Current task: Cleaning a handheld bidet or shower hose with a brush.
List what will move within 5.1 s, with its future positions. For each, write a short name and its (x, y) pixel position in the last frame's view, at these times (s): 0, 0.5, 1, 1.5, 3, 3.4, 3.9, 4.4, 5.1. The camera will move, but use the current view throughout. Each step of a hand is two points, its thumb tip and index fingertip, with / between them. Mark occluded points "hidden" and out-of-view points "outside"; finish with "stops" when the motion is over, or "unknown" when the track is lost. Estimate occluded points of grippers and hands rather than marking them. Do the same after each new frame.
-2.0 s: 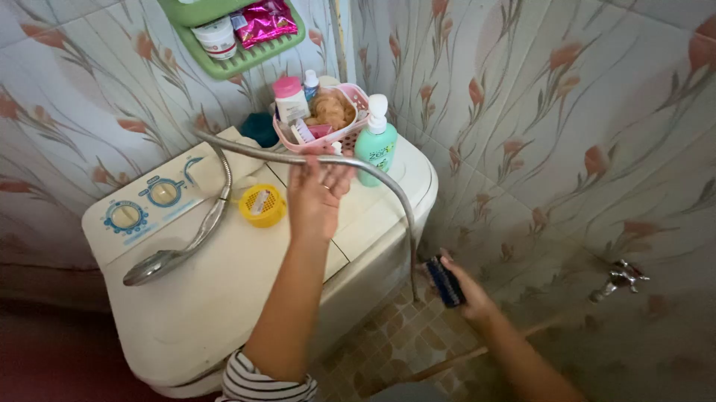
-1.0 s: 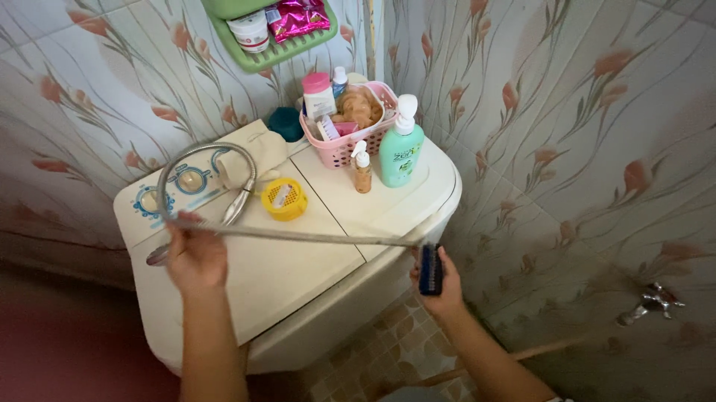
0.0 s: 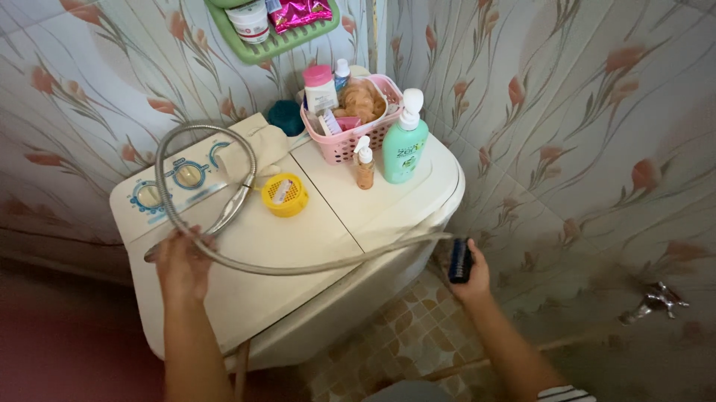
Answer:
chrome shower head with metal hose: (207, 250) (258, 184) (298, 169) (308, 156) (332, 157) (335, 159) (334, 158) (337, 161) (332, 157)
dark blue scrub brush: (460, 260) (469, 268) (384, 223) (378, 217) (402, 230) (408, 232) (404, 223) (393, 223) (410, 233)
left hand: (186, 234)/(186, 228) (297, 206)/(281, 191) (336, 206)/(324, 189) (349, 197)/(338, 182) (369, 205)/(366, 198) (368, 204)/(369, 198) (370, 206)/(373, 196) (371, 211)/(376, 200) (368, 209)/(370, 199)
right hand: (470, 237)/(457, 241) (481, 249)/(470, 251) (376, 229)/(384, 197) (368, 221)/(376, 189) (392, 234)/(400, 204) (396, 235)/(407, 204) (395, 226)/(402, 197) (381, 229)/(388, 198) (400, 238)/(408, 210)

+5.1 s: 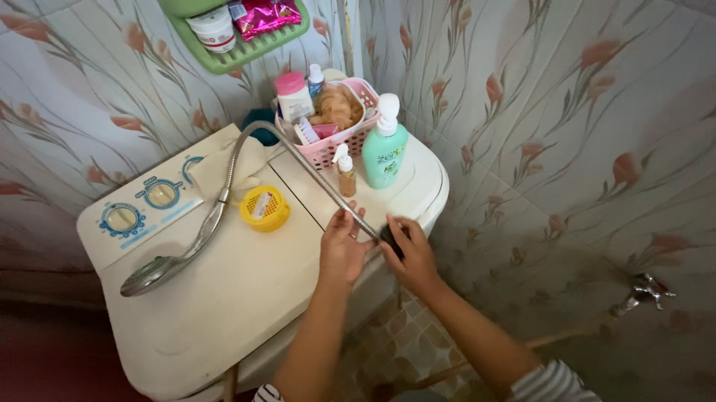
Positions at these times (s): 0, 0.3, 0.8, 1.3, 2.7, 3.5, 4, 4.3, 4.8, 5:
chrome shower head with metal hose: (308, 166) (314, 166) (317, 165) (318, 167) (320, 170) (328, 168) (338, 168) (328, 165) stops
dark blue scrub brush: (393, 239) (405, 252) (395, 237) (383, 238) (395, 260) (405, 255) (386, 224) (392, 251) (384, 241) (391, 246)
left hand: (348, 216)/(350, 206) (357, 215)/(355, 210) (362, 214)/(359, 210) (365, 232)/(365, 230) (349, 223)/(353, 212) (360, 218)/(361, 210) (364, 222)/(367, 218) (355, 219)/(359, 213) (357, 222)/(358, 217) (346, 220)/(357, 215)
right hand: (382, 244)/(388, 215) (397, 258)/(404, 226) (384, 245)/(392, 212) (372, 243)/(379, 212) (386, 262)/(392, 236) (410, 237)/(405, 222) (377, 226)/(386, 198) (384, 252)/(390, 225) (376, 244)/(382, 216) (383, 250)/(389, 223)

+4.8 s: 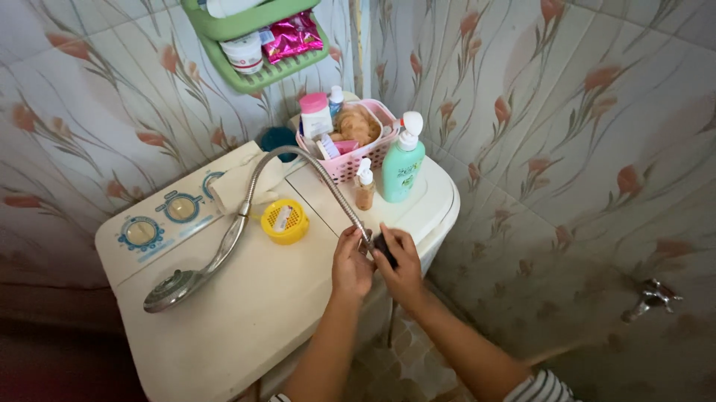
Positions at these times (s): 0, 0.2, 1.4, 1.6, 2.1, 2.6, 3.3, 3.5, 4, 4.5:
chrome shower head with metal hose: (326, 176) (329, 177) (324, 189) (324, 187) (330, 187) stops
dark blue scrub brush: (384, 249) (390, 255) (388, 262) (388, 264) (385, 257) (396, 258) (391, 271) (384, 244) (388, 253) (388, 263)
left hand: (356, 232)/(357, 227) (345, 230)/(356, 226) (355, 234)/(351, 234) (358, 235)/(352, 236) (361, 235)/(358, 233) (359, 232)/(365, 227) (357, 240)/(358, 239) (365, 243)/(367, 240) (369, 241)/(368, 240) (360, 240)/(368, 241)
right hand: (376, 252)/(381, 225) (382, 258)/(388, 232) (377, 267)/(381, 238) (379, 270)/(383, 241) (371, 263)/(377, 229) (381, 264)/(389, 231) (381, 275)/(385, 244) (373, 245)/(380, 216) (379, 256)/(383, 226) (377, 271)/(379, 242)

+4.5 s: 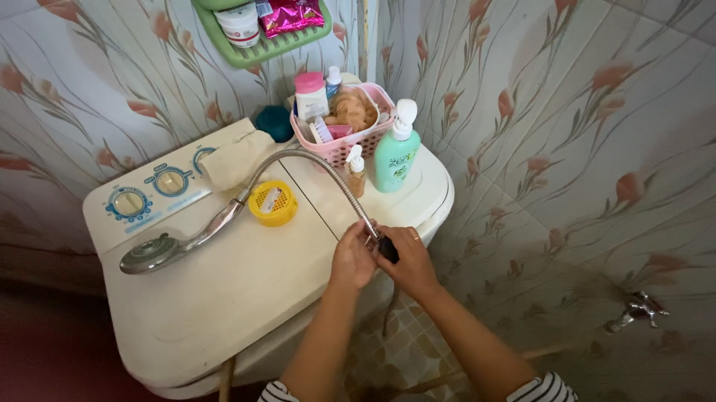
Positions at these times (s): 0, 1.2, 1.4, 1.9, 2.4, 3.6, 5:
dark blue scrub brush: (387, 248) (387, 227) (389, 224) (386, 220) (409, 243) (398, 236) (414, 226)
left hand: (361, 223)/(368, 225) (360, 216)/(356, 215) (365, 217)/(362, 213) (370, 225)/(365, 218) (378, 216)/(370, 212) (373, 206)/(374, 210) (372, 212)/(371, 199)
right hand: (375, 255)/(379, 227) (375, 230)/(380, 201) (379, 225)/(383, 197) (373, 223)/(378, 192) (388, 251)/(409, 205) (382, 243)/(393, 207) (405, 225)/(412, 199)

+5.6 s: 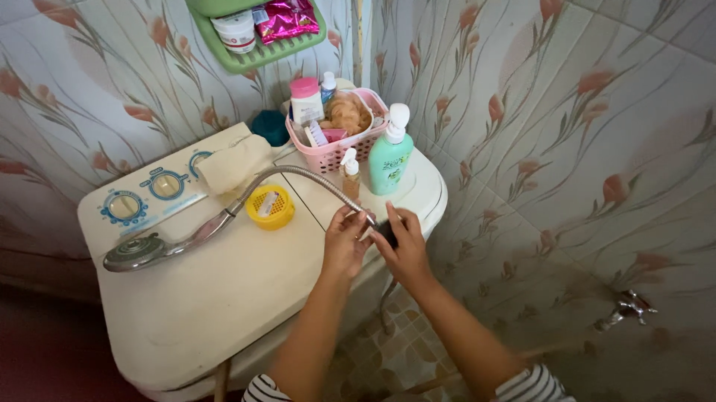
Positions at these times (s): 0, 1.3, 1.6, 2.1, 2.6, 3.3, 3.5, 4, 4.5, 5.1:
dark blue scrub brush: (386, 233) (388, 243) (377, 229) (378, 236) (404, 254) (397, 257) (398, 257) (385, 245) (370, 225) (366, 222)
left hand: (360, 217)/(357, 206) (348, 218)/(346, 204) (355, 222)/(356, 214) (355, 221)/(355, 208) (371, 229)/(362, 207) (386, 239)/(351, 207) (381, 242)/(373, 230) (363, 240)/(363, 230) (354, 237)/(355, 229) (351, 231)/(354, 223)
right hand: (373, 235)/(388, 202) (374, 246)/(387, 215) (362, 232)/(376, 198) (365, 241)/(378, 206) (392, 254)/(403, 226) (388, 256)/(395, 230) (391, 255)/(395, 231) (377, 244)/(380, 219) (357, 227)/(367, 195) (353, 225)/(361, 193)

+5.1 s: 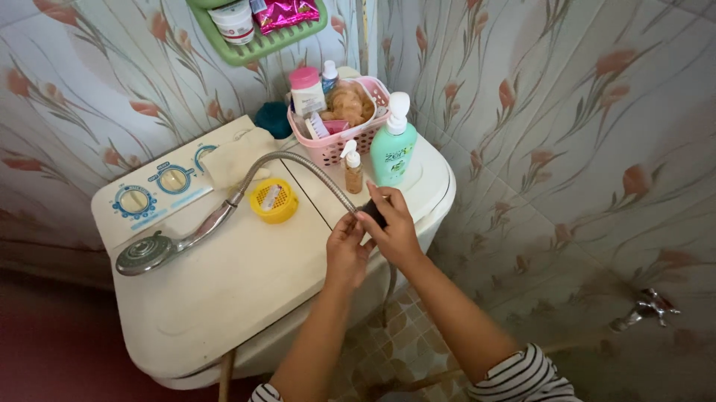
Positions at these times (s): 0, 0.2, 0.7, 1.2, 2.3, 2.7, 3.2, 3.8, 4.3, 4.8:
chrome shower head with metal hose: (319, 173) (307, 176) (303, 180) (321, 174) (317, 180) (318, 175) stops
dark blue scrub brush: (373, 213) (389, 230) (378, 213) (400, 231) (372, 224) (364, 200) (391, 210) (374, 213) (371, 202) (371, 202)
left hand: (359, 222)/(362, 214) (348, 220)/(348, 208) (347, 219)/(345, 208) (358, 219)/(350, 200) (351, 225)/(352, 217) (361, 227)/(361, 219) (360, 224)/(360, 217) (360, 227)/(362, 221) (360, 227)/(362, 220) (360, 228)/(357, 215)
right hand: (360, 216)/(368, 183) (378, 229)/(387, 201) (367, 213)/(371, 184) (389, 231)/(393, 207) (357, 229)/(365, 196) (348, 203)/(354, 166) (381, 206)/(383, 184) (361, 212)/(362, 187) (358, 202)/(361, 176) (359, 199)/(362, 175)

